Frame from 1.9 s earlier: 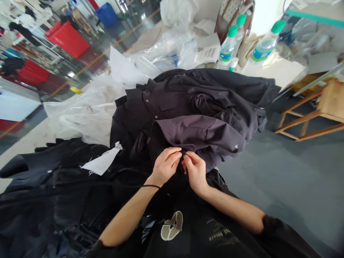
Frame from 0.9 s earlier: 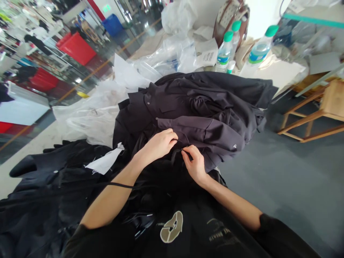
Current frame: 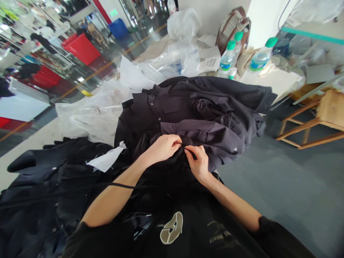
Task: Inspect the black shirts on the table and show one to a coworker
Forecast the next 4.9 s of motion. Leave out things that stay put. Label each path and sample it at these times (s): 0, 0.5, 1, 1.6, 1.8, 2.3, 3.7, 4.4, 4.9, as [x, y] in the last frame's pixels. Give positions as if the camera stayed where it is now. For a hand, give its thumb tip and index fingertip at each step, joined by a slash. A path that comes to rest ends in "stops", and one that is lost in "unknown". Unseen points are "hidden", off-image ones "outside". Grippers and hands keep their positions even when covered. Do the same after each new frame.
black button-up shirt: [191, 143] [191, 144] [191, 143] [190, 144] [190, 143] [179, 147] [174, 150] [175, 153] [179, 153]
white frayed fabric scrap: [106, 159] [106, 159] [106, 159] [106, 159] [106, 159] [106, 159] [106, 159] [106, 159] [115, 158]
left hand: [179, 144]/[182, 146] [180, 146]/[182, 147] [180, 148]/[184, 148] [176, 149]/[179, 149] [177, 147]/[179, 148] [191, 160]/[191, 160] [154, 120]/[153, 120] [142, 147]/[144, 140] [106, 170]/[103, 159]
right hand: [186, 150]/[183, 150] [186, 150]/[185, 153] [184, 151]/[183, 153] [183, 151]/[181, 151] [183, 152]/[182, 152] [195, 168]/[195, 170] [199, 160]/[200, 161] [200, 154]/[202, 156] [195, 151]/[199, 151]

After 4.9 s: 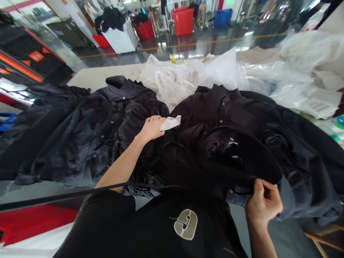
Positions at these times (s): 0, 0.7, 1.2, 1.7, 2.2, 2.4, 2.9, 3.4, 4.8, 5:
black button-up shirt: [231, 165] [231, 162] [226, 161] [244, 169] [255, 175] [258, 177] [255, 179] [253, 177] [251, 175] [250, 174]
white frayed fabric scrap: [170, 123] [153, 121] [161, 127] [166, 128] stops
left hand: [162, 128]/[165, 118] [147, 115]/[150, 118] [158, 123]/[160, 115] [263, 164]/[272, 167] [258, 167]/[258, 170] [257, 172]/[258, 174] [251, 173]/[250, 176] [249, 180]/[247, 179] [245, 178]/[246, 182] [242, 177]/[245, 181]
right hand: [257, 179]/[255, 181] [252, 175]/[252, 175] [249, 174]/[247, 176] [257, 184]/[254, 184] [261, 183]/[259, 184] [261, 188]/[260, 188] [257, 190]/[253, 189] [251, 188]/[249, 188] [245, 186]/[245, 188] [245, 186]/[244, 188]

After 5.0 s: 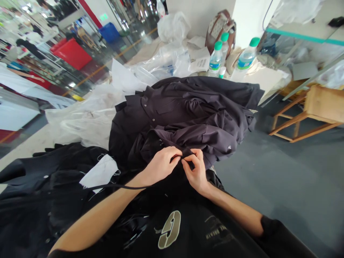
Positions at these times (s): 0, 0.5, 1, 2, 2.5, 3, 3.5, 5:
black button-up shirt: [182, 149] [180, 149] [181, 149] [178, 148] [179, 149] [178, 149] [176, 150] [166, 156]
left hand: [178, 157]/[183, 157] [176, 158]/[181, 157] [177, 160]/[180, 159] [178, 160]/[182, 159] [175, 162]/[182, 160] [174, 159]/[178, 156] [174, 160]/[176, 160] [114, 169]/[116, 162]
right hand: [185, 160]/[184, 163] [183, 160]/[183, 163] [183, 160]/[183, 163] [184, 161]/[183, 156] [182, 160]/[179, 160] [181, 160]/[179, 161] [181, 162]/[177, 160] [189, 120]/[193, 119]

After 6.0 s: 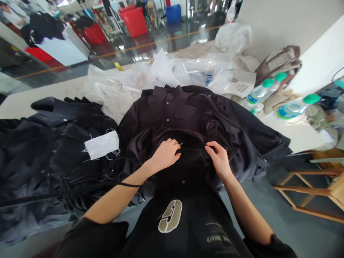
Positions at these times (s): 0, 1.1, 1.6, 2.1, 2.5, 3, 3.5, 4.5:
black button-up shirt: [185, 158] [183, 166] [185, 168] [186, 168] [186, 166] [187, 162] [192, 160] [184, 157]
left hand: [179, 153]/[180, 150] [168, 156]/[164, 165] [181, 167]/[182, 160] [179, 159]/[176, 167] [200, 199]/[210, 194] [194, 171]/[193, 173] [200, 162]/[198, 166] [191, 155]/[194, 153]
right hand: [205, 147]/[205, 146] [207, 152]/[206, 152] [207, 151]/[207, 151] [204, 151]/[204, 151] [208, 151]/[208, 151] [208, 150]/[207, 151] [212, 148]/[211, 148] [197, 142]/[198, 143]

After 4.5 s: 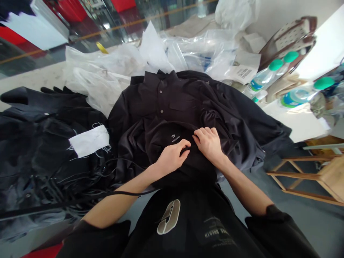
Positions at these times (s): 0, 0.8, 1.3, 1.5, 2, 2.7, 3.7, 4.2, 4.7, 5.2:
black button-up shirt: [180, 152] [181, 150] [180, 152] [180, 152] [181, 146] [182, 149] [175, 150] [170, 158] [168, 164] [159, 165]
left hand: [188, 151]/[191, 148] [185, 159]/[184, 161] [189, 147]/[191, 142] [189, 136]/[192, 128] [179, 128]/[174, 136] [170, 136]/[174, 133] [184, 163]/[184, 165] [170, 175]/[169, 181] [159, 185]/[156, 187] [110, 189]/[108, 190]
right hand: [195, 135]/[195, 137] [198, 134]/[196, 139] [202, 136]/[199, 136] [203, 135]/[202, 137] [196, 139]/[193, 143] [205, 141]/[206, 150] [193, 131]/[194, 133] [182, 161]/[180, 162] [189, 159]/[186, 158] [203, 153]/[200, 151]

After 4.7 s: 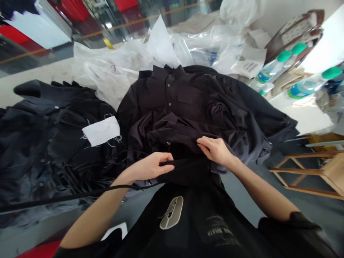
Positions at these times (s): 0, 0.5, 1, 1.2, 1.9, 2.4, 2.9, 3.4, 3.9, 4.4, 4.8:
black button-up shirt: [180, 149] [173, 149] [171, 149] [170, 149] [175, 146] [175, 145] [177, 144] [180, 147] stops
left hand: [174, 167]/[170, 170] [129, 170]/[125, 171] [129, 175]/[133, 175] [129, 169]/[134, 168] [122, 160]/[122, 160] [111, 143]/[111, 144] [113, 141]/[113, 139] [134, 173]/[134, 172] [136, 147]/[135, 147] [134, 161]/[134, 162] [167, 173]/[165, 170]
right hand: [200, 145]/[196, 145] [213, 140]/[210, 138] [215, 130]/[215, 131] [214, 128]/[215, 130] [235, 113]/[236, 113] [238, 112]/[239, 112] [237, 113]/[239, 113] [239, 130]/[238, 130] [238, 138]/[231, 136] [233, 142]/[237, 141] [238, 134]/[236, 128]

